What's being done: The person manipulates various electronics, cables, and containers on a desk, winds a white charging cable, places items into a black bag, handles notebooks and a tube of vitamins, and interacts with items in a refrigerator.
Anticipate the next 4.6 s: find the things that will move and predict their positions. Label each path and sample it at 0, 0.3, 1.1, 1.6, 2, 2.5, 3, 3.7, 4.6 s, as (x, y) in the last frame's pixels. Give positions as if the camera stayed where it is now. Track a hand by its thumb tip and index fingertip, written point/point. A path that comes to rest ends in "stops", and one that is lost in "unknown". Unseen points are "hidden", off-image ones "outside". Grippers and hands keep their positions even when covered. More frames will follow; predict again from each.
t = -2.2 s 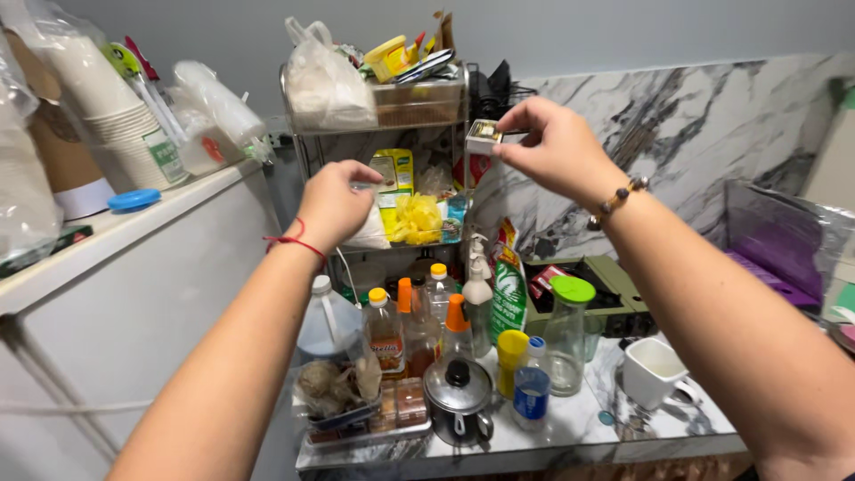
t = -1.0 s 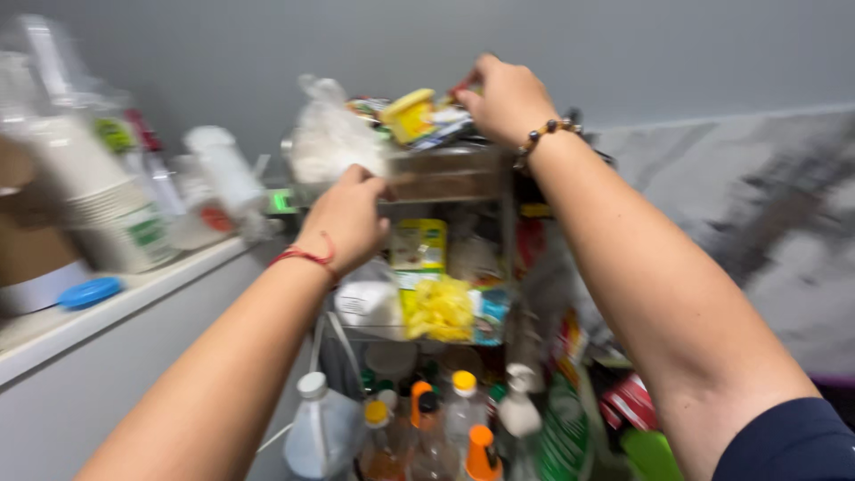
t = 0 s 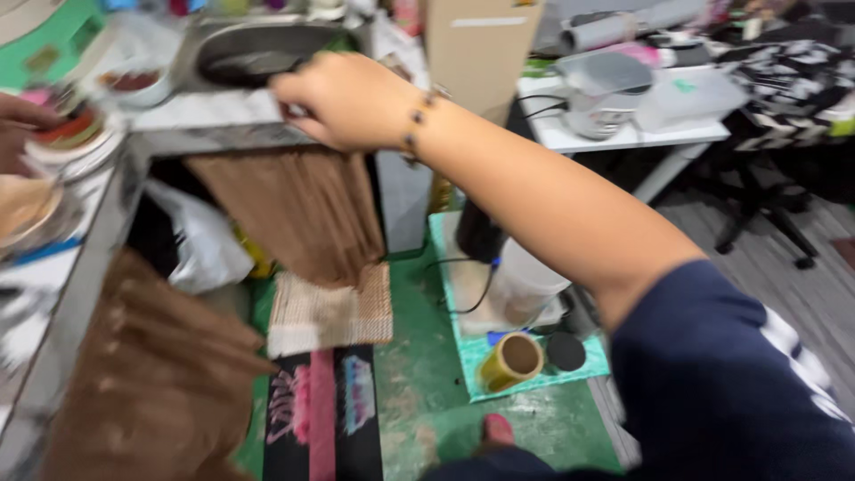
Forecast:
clear plastic lid: hidden (616, 45) (616, 45) (532, 101) (538, 92) (627, 31) (692, 58) (643, 98) (664, 87)
mint green clothespin: (684, 86) (684, 86) (684, 86) (684, 86) (662, 59) (662, 32) stops
right hand: (296, 119)/(291, 112) (560, 102)/(553, 97) (746, 129)/(737, 122) (676, 96)/(676, 87) (656, 75)/(659, 66) (658, 43)/(660, 31) (693, 62)/(682, 64) (663, 92)/(661, 94) (631, 62)/(627, 44)

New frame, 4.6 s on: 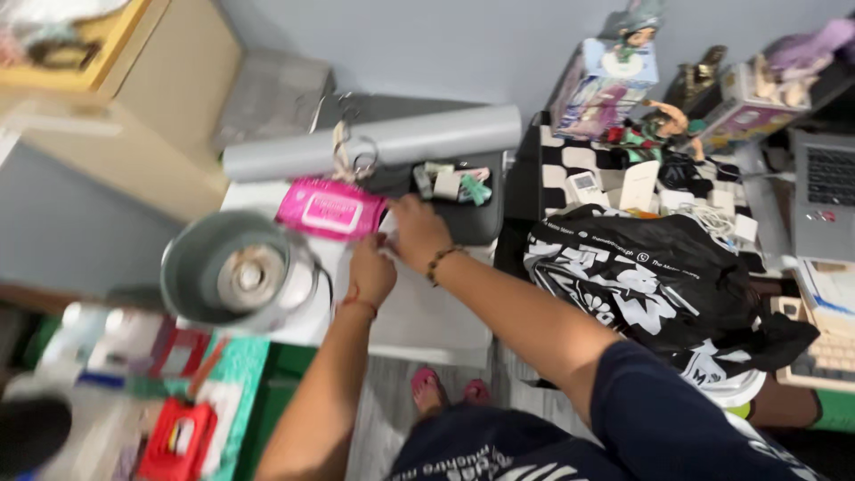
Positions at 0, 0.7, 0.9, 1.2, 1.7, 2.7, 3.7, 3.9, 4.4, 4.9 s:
white charger plug: (390, 224) (564, 203) (660, 204) (847, 208) outside hidden hidden hidden hidden hidden
pink wet wipes pack: (331, 210) (331, 210) (331, 210) (331, 210) (331, 210) (331, 210) (337, 196) (321, 200) (159, 330) (209, 442)
small slim metal tool: hidden hidden hidden hidden (728, 249) (603, 182) (265, 202) (232, 221) (135, 416) hidden
left hand: (382, 257)/(381, 238) (523, 210)/(530, 203) (616, 212)/(618, 197) (727, 239)/(735, 225) (723, 266)/(727, 248) (593, 199)/(599, 185) (276, 205)/(276, 188) (240, 219)/(238, 209) (160, 331)/(166, 321) (207, 469)/(220, 454)
right hand: (389, 240)/(392, 207) (588, 202)/(555, 177) (701, 195)/(659, 177) outside/(822, 194) (839, 229)/(839, 202) (698, 187)/(696, 178) (356, 231)/(351, 196) (356, 203)/(354, 196) (232, 331)/(176, 300) (234, 416)/(233, 414)

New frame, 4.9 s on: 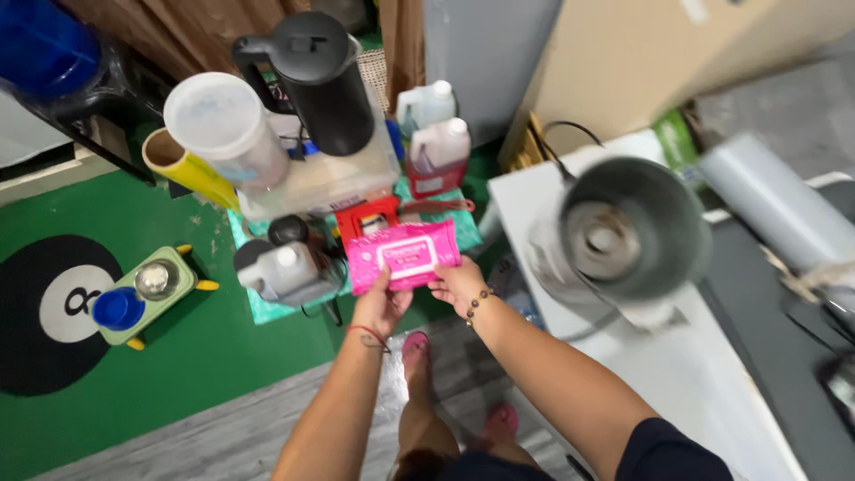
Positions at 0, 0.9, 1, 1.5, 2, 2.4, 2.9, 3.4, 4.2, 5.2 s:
pink wet wipes pack: (403, 255) (377, 222) (383, 215) (395, 206) stops
rolled gray mat tied with rope: (795, 220) (795, 220) (795, 220) (846, 295) (828, 282) outside outside outside outside hidden
metal wire holder: outside outside outside outside outside outside (779, 232) (741, 279) stops
left hand: (385, 267)/(397, 269) (388, 219)/(393, 219) (410, 199)/(412, 196) (670, 178)/(673, 161) outside outside (775, 275)/(737, 267) outside outside outside
right hand: (436, 267)/(435, 262) (439, 225)/(445, 210) (488, 228)/(487, 215) outside outside outside outside outside outside unknown

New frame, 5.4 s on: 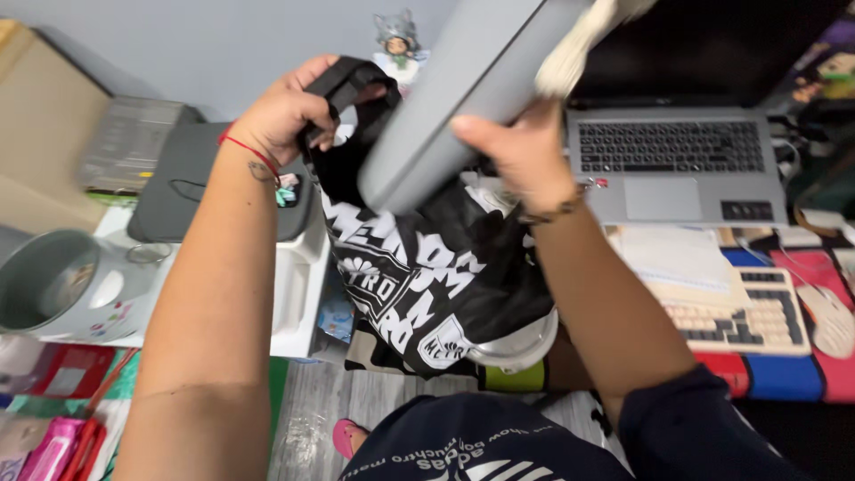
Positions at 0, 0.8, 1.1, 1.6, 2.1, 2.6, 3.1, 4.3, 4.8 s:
rolled gray mat tied with rope: (501, 60) (417, 60) (366, 69) (343, 70) (382, 107) (493, 118) (606, 192) hidden hidden
black tote bag with white lettering: (421, 261) (412, 268) (414, 254) (428, 227) (444, 270) (463, 284) (530, 291) (463, 290) (463, 290)
left hand: (323, 123)/(359, 72) (387, 112)/(385, 36) (382, 104)/(342, 22) (356, 88)/(322, 31) (353, 123)/(352, 56) (458, 192)/(455, 112) (540, 238)/(544, 182) (309, 205)/(305, 193) (146, 212)/(156, 205)
right hand: (461, 127)/(488, 62) (399, 165)/(402, 132) (433, 235)/(434, 180) (521, 122)/(540, 99) (539, 118)/(517, 59) (534, 127)/(537, 89) (729, 225)/(721, 190) (425, 214)/(429, 197) (234, 245)/(240, 230)

